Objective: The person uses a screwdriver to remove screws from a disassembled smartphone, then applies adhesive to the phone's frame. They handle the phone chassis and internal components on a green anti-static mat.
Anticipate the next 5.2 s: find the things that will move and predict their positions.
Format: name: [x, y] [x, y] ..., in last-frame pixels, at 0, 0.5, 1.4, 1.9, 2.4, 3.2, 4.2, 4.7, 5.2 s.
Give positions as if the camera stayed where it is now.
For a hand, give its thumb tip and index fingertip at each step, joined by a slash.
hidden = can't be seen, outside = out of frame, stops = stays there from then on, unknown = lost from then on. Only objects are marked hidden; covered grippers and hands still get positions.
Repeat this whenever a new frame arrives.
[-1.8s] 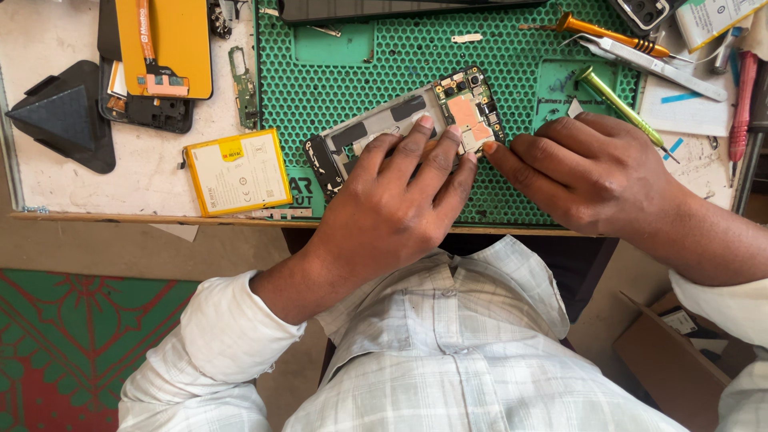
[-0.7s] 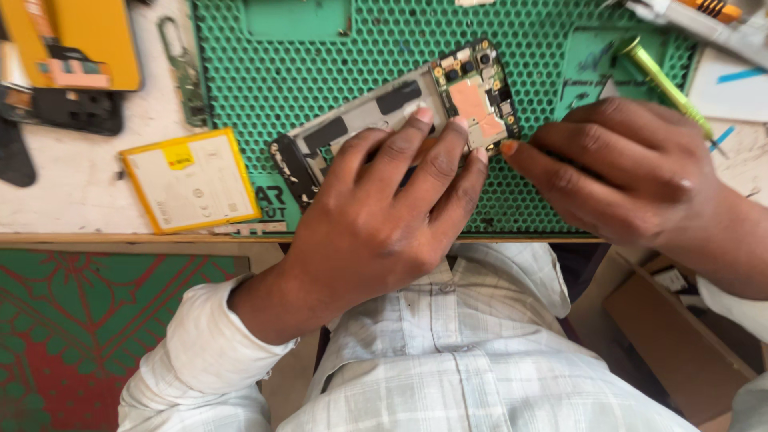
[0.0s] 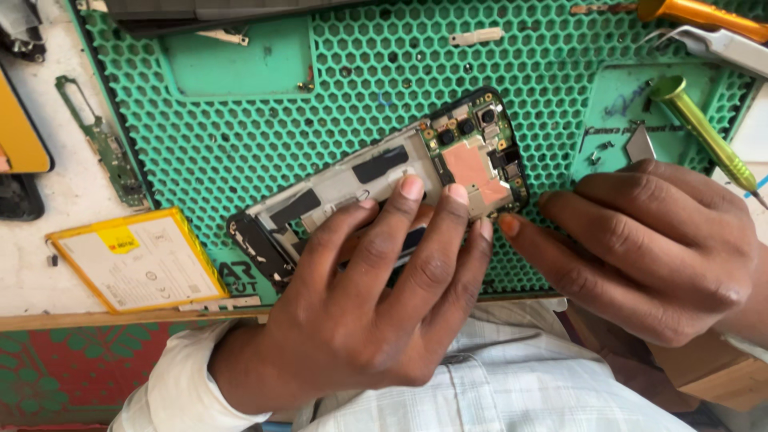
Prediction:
left hand: [459, 260]/[470, 217] [458, 268]/[473, 220] [462, 265]/[480, 216] [472, 264]/[481, 211] [469, 263]/[487, 207] [471, 254]/[487, 200] [474, 245]/[491, 191] [475, 250]/[487, 200] [477, 242]/[487, 192]
right hand: [544, 248]/[516, 226] [544, 250]/[515, 227] [552, 238]/[520, 222] [557, 231]/[526, 218] [558, 226]/[532, 217] [558, 220]/[529, 209] [563, 221]/[535, 207] [560, 217]/[527, 205] [567, 226]/[531, 194]

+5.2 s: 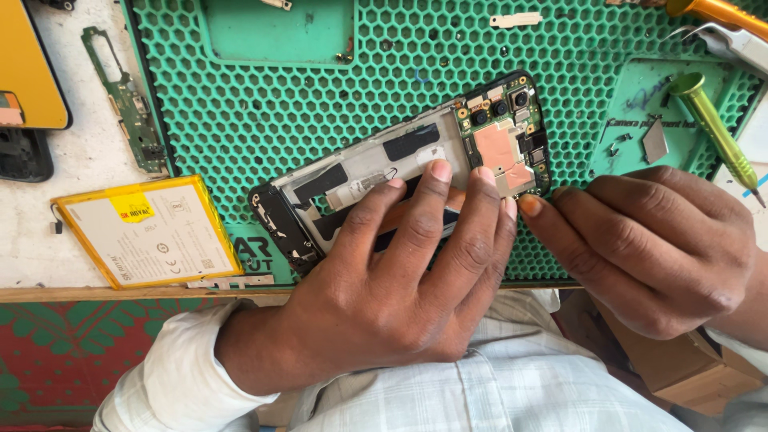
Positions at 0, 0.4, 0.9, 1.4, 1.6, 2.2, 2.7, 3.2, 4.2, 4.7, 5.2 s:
left hand: [479, 241]/[490, 194] [483, 246]/[489, 195] [489, 242]/[486, 188] [485, 235]/[493, 184] [478, 239]/[490, 185] [479, 241]/[487, 189] [465, 206]/[482, 161] [419, 174]/[402, 58] [414, 123]/[403, 25] unknown
right hand: [560, 230]/[529, 198] [565, 227]/[530, 198] [564, 232]/[532, 199] [562, 233]/[526, 196] [570, 234]/[529, 195] [563, 217]/[531, 191] [561, 176]/[537, 169] [522, 152]/[490, 117] [543, 142]/[528, 111] [531, 127]/[528, 107] [550, 104]/[574, 60]

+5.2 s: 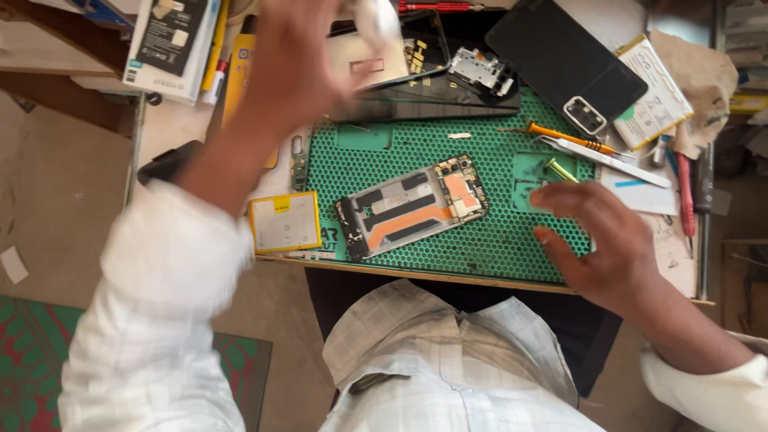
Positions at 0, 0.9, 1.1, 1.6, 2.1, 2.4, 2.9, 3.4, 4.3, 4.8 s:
smartphone chassis: [412, 208] [412, 208] [412, 208] [408, 197] [400, 155] [407, 237] [420, 289] [420, 287] [411, 279] [415, 245]
green screwdriver: [564, 173] [564, 173] [564, 173] [564, 173] [564, 173] [578, 188] [536, 269] [522, 258] [480, 236] [524, 256]
teal and white adhesive tube: [377, 22] [582, 241] [558, 253] [604, 211] [625, 201] [638, 194] stops
left hand: [383, 62]/[362, 0] [512, 281]/[505, 175] [523, 299]/[522, 236] [465, 226]/[453, 153] [440, 200]/[358, 90] [412, 295]/[337, 258] [471, 401]/[384, 375] [459, 396]/[371, 389] [451, 365]/[368, 345] [407, 258]/[374, 219]
right hand: [532, 225]/[537, 198] [632, 230]/[582, 203] [577, 234]/[556, 213] [606, 180]/[618, 153] [589, 197]/[605, 183] [589, 198]/[605, 197] [512, 275]/[524, 266] [510, 279]/[522, 261] [470, 239]/[482, 228] [508, 256]/[519, 248]

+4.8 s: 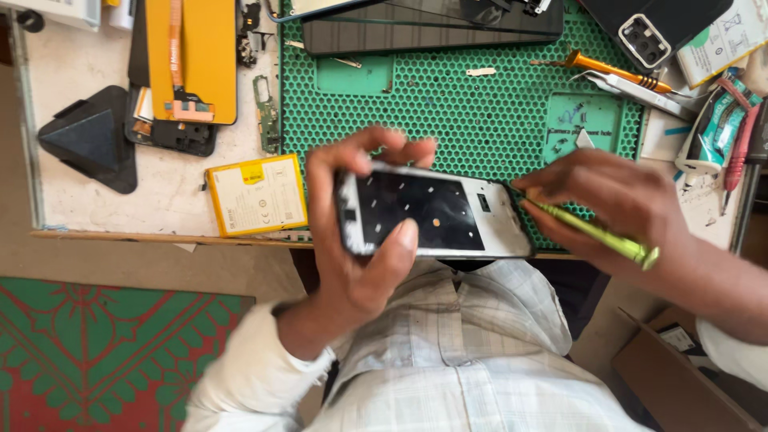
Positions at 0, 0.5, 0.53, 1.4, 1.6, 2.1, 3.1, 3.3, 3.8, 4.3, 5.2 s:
smartphone chassis: [434, 214] [398, 177] [397, 177] [411, 196] [411, 199] [411, 202] [480, 238] [481, 292] [436, 263] [443, 268] [444, 267]
green screwdriver: [590, 229] [575, 219] [576, 217] [446, 170] [413, 161] [399, 153] [547, 153] [581, 212] [566, 231] [546, 222] [537, 200]
left hand: [410, 219]/[366, 173] [350, 164]/[347, 132] [351, 164]/[348, 135] [376, 232]/[389, 167] [363, 205]/[389, 161] [363, 202]/[380, 164] [416, 191]/[416, 188] [467, 227]/[470, 213] [431, 222]/[449, 197] [437, 229]/[453, 207] [444, 226]/[460, 208]
right hand: [514, 205]/[529, 196] [506, 203]/[524, 197] [506, 203]/[524, 196] [430, 174]/[443, 160] [407, 159]/[418, 147] [393, 150]/[409, 135] [496, 133]/[518, 109] [504, 195]/[517, 170] [500, 213]/[510, 195] [500, 208]/[508, 195] [497, 198]/[505, 179]

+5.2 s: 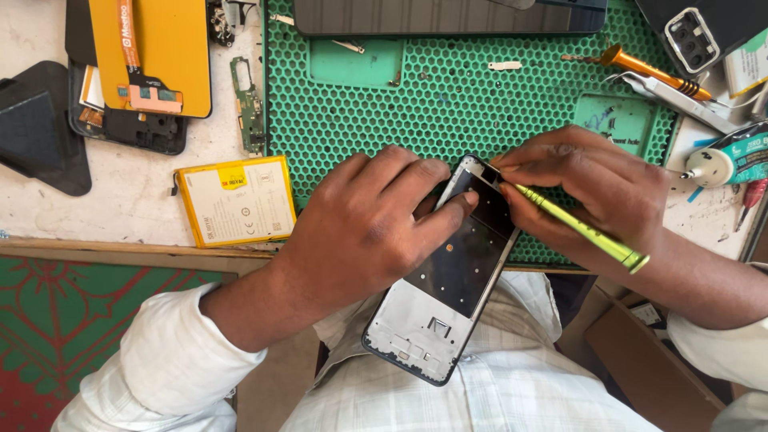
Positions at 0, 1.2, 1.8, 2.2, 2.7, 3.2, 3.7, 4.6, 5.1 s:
smartphone chassis: [444, 269] [451, 260] [451, 258] [449, 259] [447, 257] [422, 185] [427, 166] [403, 184] [406, 186]
green screwdriver: [576, 224] [544, 224] [560, 234] [541, 238] [526, 234] [609, 211] [620, 273] [595, 231] [600, 236]
left hand: [441, 217]/[460, 199] [434, 220]/[443, 200] [439, 216]/[445, 200] [431, 219]/[443, 202] [413, 309]/[427, 306] [390, 216]/[382, 195] [369, 150]/[362, 102] [452, 244]/[464, 221] [450, 243]/[467, 220]
right hand: [498, 187]/[509, 168] [473, 178]/[488, 169] [492, 176]/[509, 170] [458, 201]/[473, 191] [448, 215]/[460, 198] [503, 182]/[515, 163] [517, 237]/[539, 215] [523, 201]/[537, 184] [528, 196]/[548, 185]

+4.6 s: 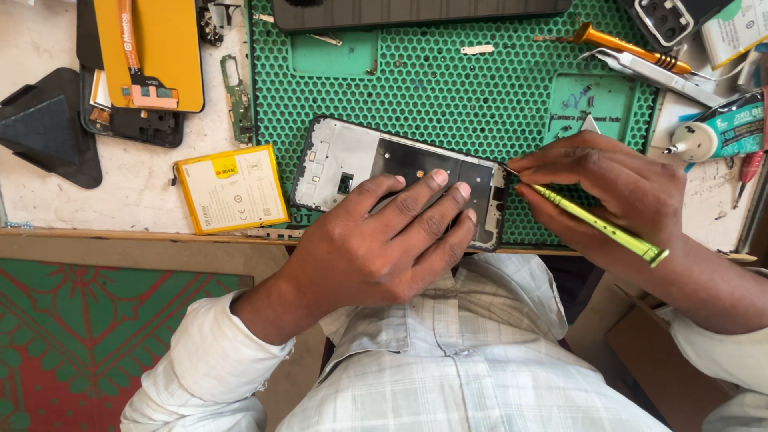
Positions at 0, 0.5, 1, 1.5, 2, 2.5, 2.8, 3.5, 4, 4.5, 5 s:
smartphone chassis: [400, 180] [403, 182] [406, 180] [410, 182] [410, 181] [417, 178] [418, 177] [416, 179] [423, 178] stops
green screwdriver: [594, 221] [599, 225] [580, 141] [604, 207] [521, 161] [447, 118] [527, 163] [590, 211] [611, 207] [568, 187] [456, 148]
left hand: [449, 237]/[460, 214] [447, 236]/[463, 213] [446, 237]/[465, 210] [456, 241]/[472, 213] [456, 243]/[473, 211] [463, 237]/[482, 209] [460, 239]/[481, 208] [459, 239]/[477, 206] [465, 237]/[480, 205] [468, 242]/[486, 207] [473, 239]/[489, 205]
right hand: [522, 194]/[533, 176] [526, 189]/[544, 176] [495, 157]/[505, 139] [505, 168]/[521, 166] [446, 150]/[460, 137] [382, 123]/[392, 107] [463, 148]/[476, 136] [501, 179]/[504, 155] [517, 177]/[518, 162] [475, 166]/[483, 147] [392, 130]/[400, 115]

